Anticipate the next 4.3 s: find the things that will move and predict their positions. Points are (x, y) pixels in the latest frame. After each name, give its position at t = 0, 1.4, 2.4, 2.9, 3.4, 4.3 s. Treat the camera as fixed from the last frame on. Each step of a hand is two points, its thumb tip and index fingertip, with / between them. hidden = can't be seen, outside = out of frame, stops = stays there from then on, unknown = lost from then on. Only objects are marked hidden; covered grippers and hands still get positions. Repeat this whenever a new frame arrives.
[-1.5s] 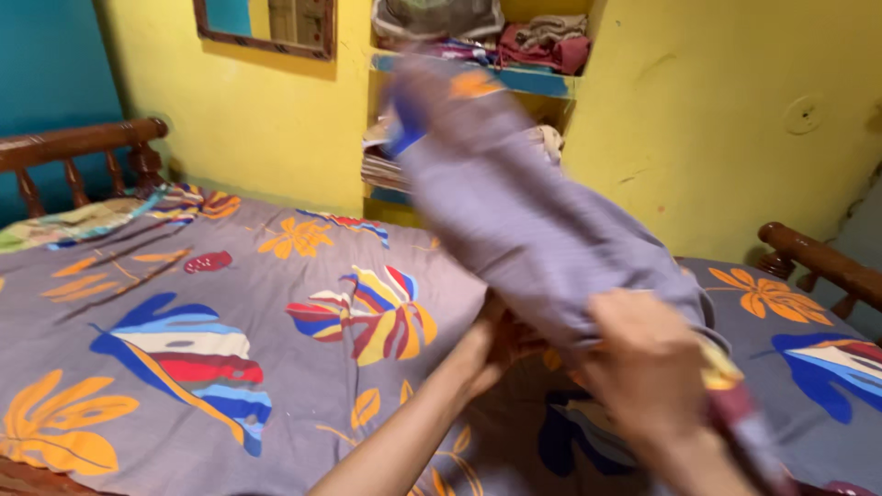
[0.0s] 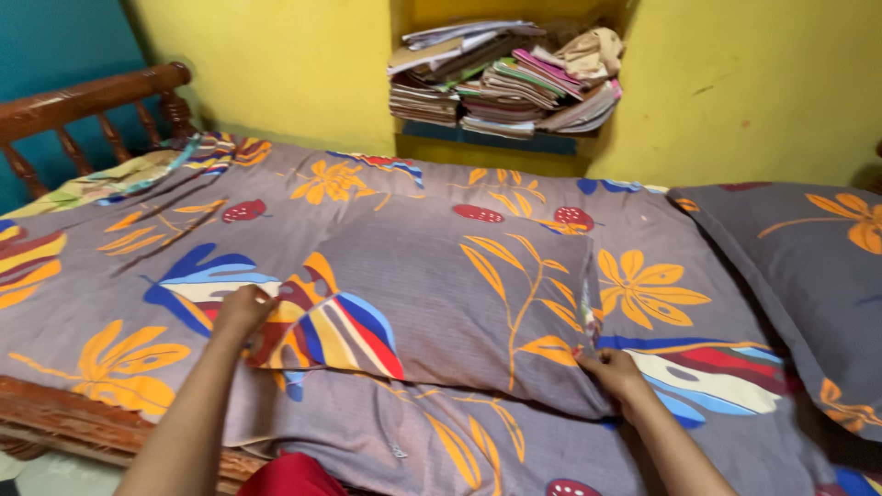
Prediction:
grey floral-print pillow: (441, 303) (461, 295) (463, 308) (481, 297) (468, 292) (460, 281)
left hand: (275, 302)/(265, 300) (234, 354)/(238, 350) (422, 236)/(393, 219) (434, 238)/(414, 218) (429, 241)/(416, 219) (430, 259)/(410, 233)
right hand: (578, 355)/(586, 371) (701, 402)/(709, 396) (591, 247)/(596, 239) (637, 218)/(637, 209) (423, 234)/(434, 216) (526, 283)/(553, 267)

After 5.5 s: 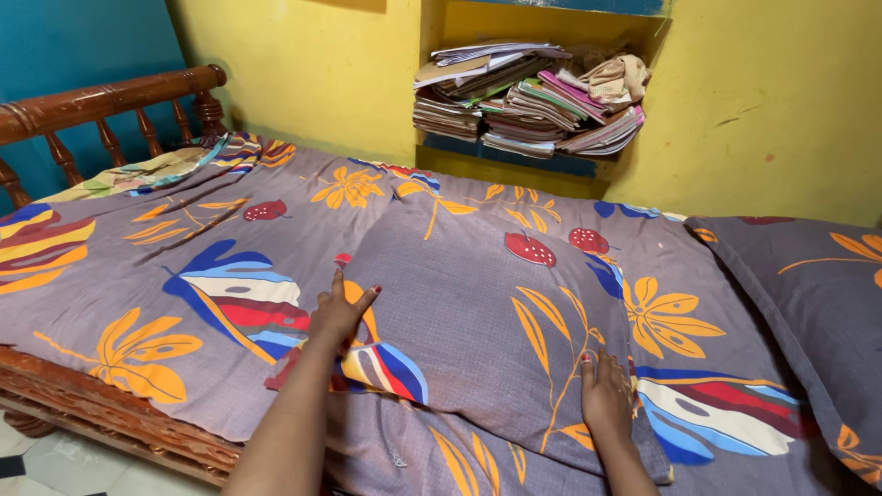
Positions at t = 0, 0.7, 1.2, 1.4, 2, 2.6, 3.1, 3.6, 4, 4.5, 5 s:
grey floral-print pillow: (475, 317) (477, 308) (528, 222) (560, 234) (561, 230) (577, 217) (600, 262) (522, 360) stops
left hand: (380, 290)/(335, 272) (336, 332)/(317, 337) (301, 169)/(297, 193) (282, 38)/(296, 70) outside/(257, 13) (305, 19)/(310, 22) (346, 30)/(356, 17) (438, 284)/(421, 264) (435, 284)/(414, 262) (430, 274)/(401, 262) (419, 279)/(392, 266)
right hand: (588, 360)/(605, 352) (598, 369)/(634, 363) (761, 199)/(765, 181) (733, 158)/(728, 146) (784, 107)/(777, 98) outside outside (561, 205)/(567, 177) (476, 299)/(501, 270) (497, 317)/(518, 296) (560, 317)/(588, 303)

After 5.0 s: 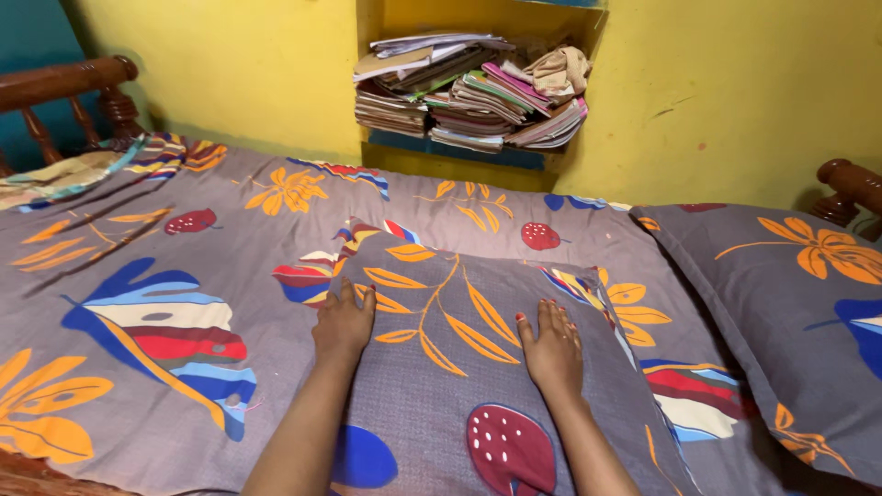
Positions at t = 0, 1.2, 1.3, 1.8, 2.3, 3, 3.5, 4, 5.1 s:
grey floral-print pillow: (482, 372) (482, 372) (482, 372) (482, 372) (476, 360) (484, 322) (514, 212) (482, 286) (474, 348)
left hand: (372, 289)/(342, 276) (367, 291)/(341, 279) (368, 290)/(341, 279) (370, 293)/(343, 281) (342, 296)/(316, 316) (360, 209)/(349, 237) (331, 51)/(315, 89) (318, 237)/(306, 245) (462, 273)/(437, 251)
right hand: (520, 318)/(546, 301) (518, 319)/(544, 302) (518, 318)/(543, 302) (524, 318)/(548, 303) (573, 340)/(600, 339) (614, 329)/(606, 343) (680, 243)/(655, 251) (623, 261)/(633, 280) (540, 298)/(561, 292)

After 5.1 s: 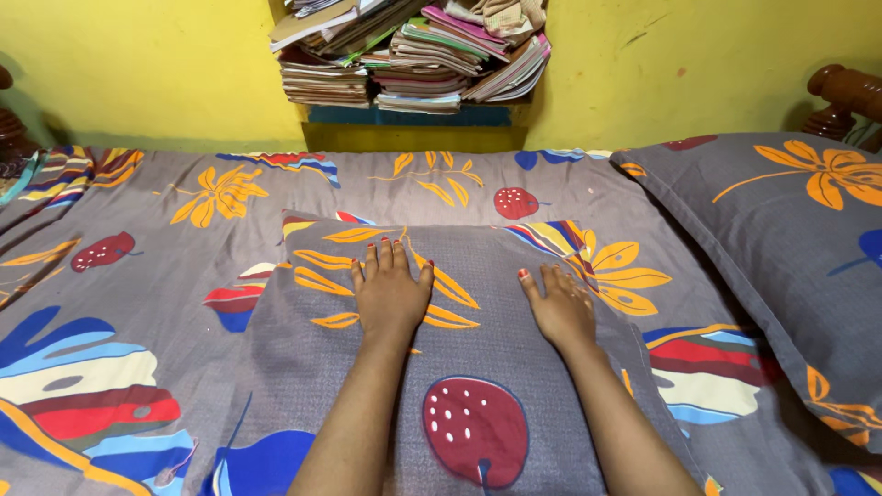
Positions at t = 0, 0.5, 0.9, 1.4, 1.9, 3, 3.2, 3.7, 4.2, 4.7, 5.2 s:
grey floral-print pillow: (448, 358) (440, 358) (437, 361) (441, 337) (439, 365) (440, 359) (447, 363) (449, 363) (453, 352) (446, 348) (452, 361)
left hand: (426, 265)/(394, 242) (422, 274)/(388, 247) (413, 322)/(382, 287) (524, 417)/(521, 375) outside/(654, 462) outside/(681, 475) outside/(687, 476) outside/(698, 483) (658, 411)/(657, 389) (656, 395)/(645, 374) (645, 357)/(646, 342)
right hand: (523, 277)/(546, 266) (574, 313)/(594, 310) (614, 353)/(626, 353) (648, 381)/(666, 393) (673, 415)/(667, 424) (664, 386)/(697, 431) (656, 397)/(699, 427) (646, 407)/(652, 412) (653, 402)/(650, 396) (655, 400)/(649, 390) (668, 447)/(658, 438)

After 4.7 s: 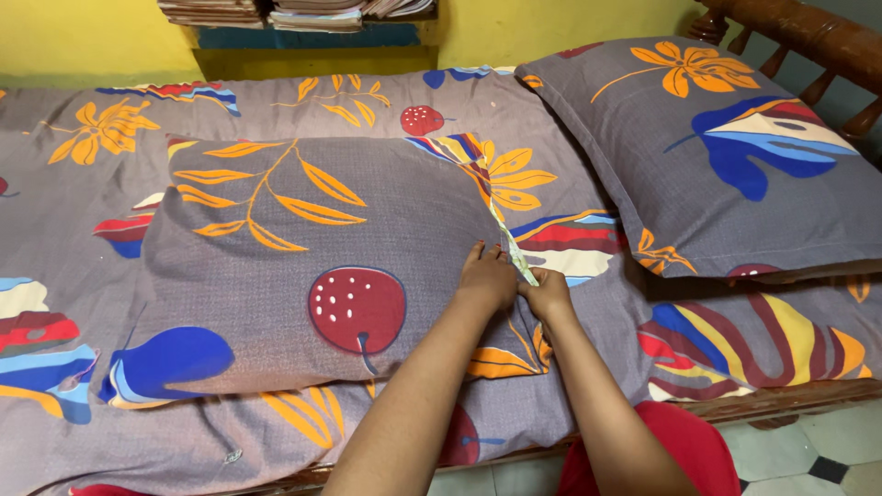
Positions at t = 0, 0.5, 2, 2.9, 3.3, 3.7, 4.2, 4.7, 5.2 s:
grey floral-print pillow: (328, 262) (320, 265) (352, 273) (359, 267) (389, 260) (350, 262) (348, 254) (341, 262) (289, 191)
left hand: (511, 280)/(507, 266) (500, 248)/(502, 236) (345, 257)/(313, 223) (256, 253)/(208, 229) (320, 230)/(276, 199) (312, 229)/(270, 198) (207, 343)/(166, 357) (196, 364)/(150, 335) (33, 189)/(44, 197)
right hand: (515, 286)/(512, 279) (505, 312)/(499, 307) (557, 315)/(545, 311) (508, 206)/(526, 211) (567, 211)/(580, 208) (386, 204)/(389, 166) (347, 241)/(348, 203) (338, 398)/(301, 322) (358, 167)/(346, 97)

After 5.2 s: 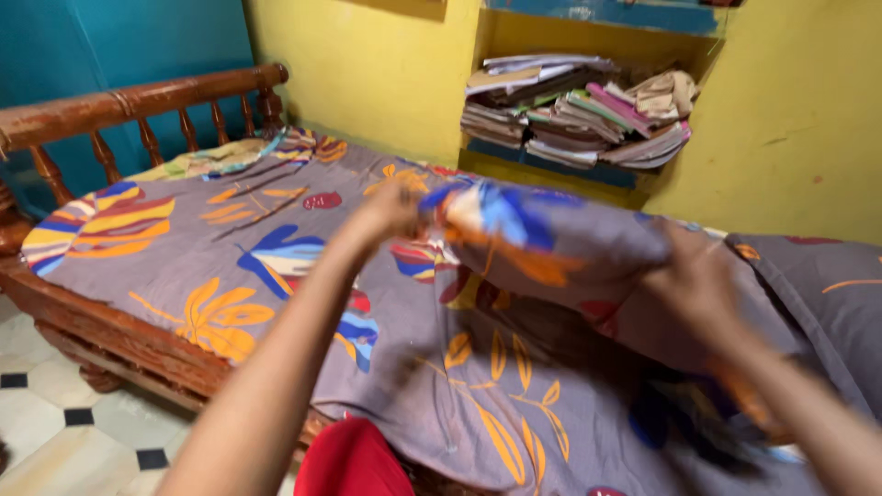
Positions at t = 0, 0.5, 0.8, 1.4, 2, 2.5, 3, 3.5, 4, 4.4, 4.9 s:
grey floral-print pillow: (579, 269) (602, 286) (563, 322) (543, 340) (577, 340) (566, 342) (544, 337) (498, 338) (509, 324) stops
left hand: (429, 216)/(431, 222) (503, 83)/(491, 53) (460, 240)/(455, 221) (433, 282)/(411, 285) (487, 295)/(463, 266) (491, 308)/(472, 275) (586, 337)/(568, 293) (657, 340)/(649, 305) (654, 298)/(659, 281) (645, 276)/(647, 277) (651, 270)/(639, 259)
right hand: (638, 270)/(651, 223) (677, 128)/(700, 87) (706, 299)/(724, 299) (673, 369)/(678, 396) (767, 347)/(776, 365) (749, 335)/(767, 360) (698, 316)/(703, 312) (653, 369)/(656, 356) (663, 354)/(673, 347) (665, 351)/(665, 342) (665, 347)/(665, 339)

